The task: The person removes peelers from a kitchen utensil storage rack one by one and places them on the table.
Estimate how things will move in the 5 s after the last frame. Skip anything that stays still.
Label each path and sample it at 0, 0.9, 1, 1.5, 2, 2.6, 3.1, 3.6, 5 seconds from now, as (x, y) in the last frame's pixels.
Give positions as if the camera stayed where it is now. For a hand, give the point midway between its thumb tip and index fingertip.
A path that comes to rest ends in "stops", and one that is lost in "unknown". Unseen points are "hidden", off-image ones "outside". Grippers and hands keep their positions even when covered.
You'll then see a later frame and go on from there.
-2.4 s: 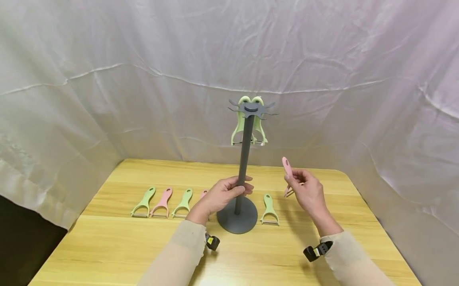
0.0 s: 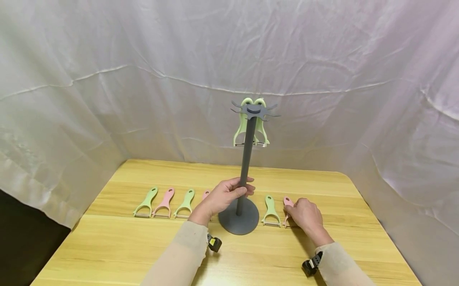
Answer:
right hand: (291, 211) (292, 208) (292, 207) (293, 204) (292, 202) (289, 196) (285, 191) (283, 184) (278, 135)

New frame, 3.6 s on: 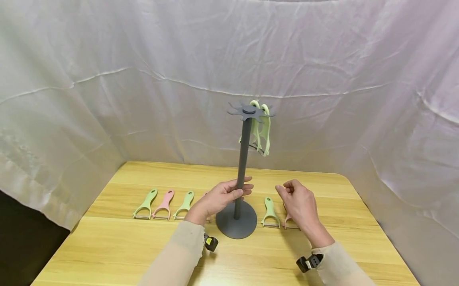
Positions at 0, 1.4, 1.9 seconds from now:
right hand: (282, 185) (278, 138) (272, 130)

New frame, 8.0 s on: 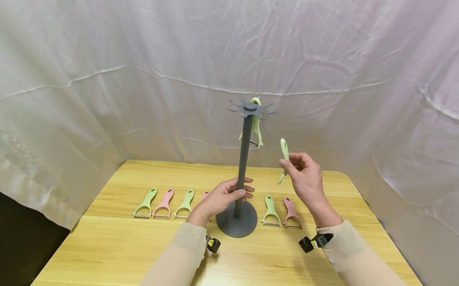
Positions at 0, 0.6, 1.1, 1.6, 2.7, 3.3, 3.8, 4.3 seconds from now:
light green peeler: (285, 160) (289, 172) (295, 181) (301, 194) (307, 210) (308, 214) stops
right hand: (284, 159) (288, 171) (296, 181) (301, 192) (309, 212) stops

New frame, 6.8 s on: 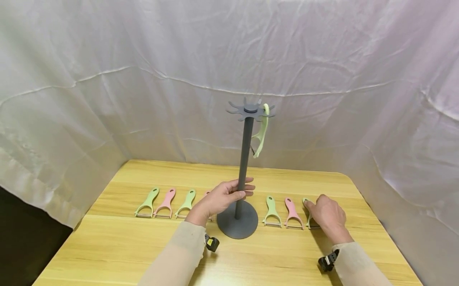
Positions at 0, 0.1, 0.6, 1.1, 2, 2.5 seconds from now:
right hand: (312, 206) (312, 203) (298, 188) (286, 174) (282, 150) (278, 143)

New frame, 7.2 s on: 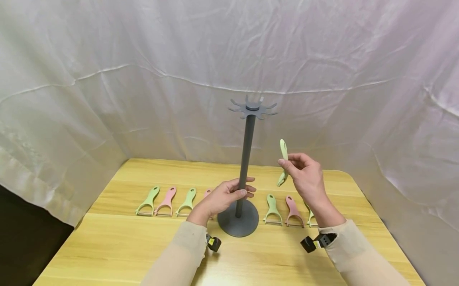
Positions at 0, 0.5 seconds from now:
light green peeler: (285, 162) (292, 171)
right hand: (282, 159) (290, 169)

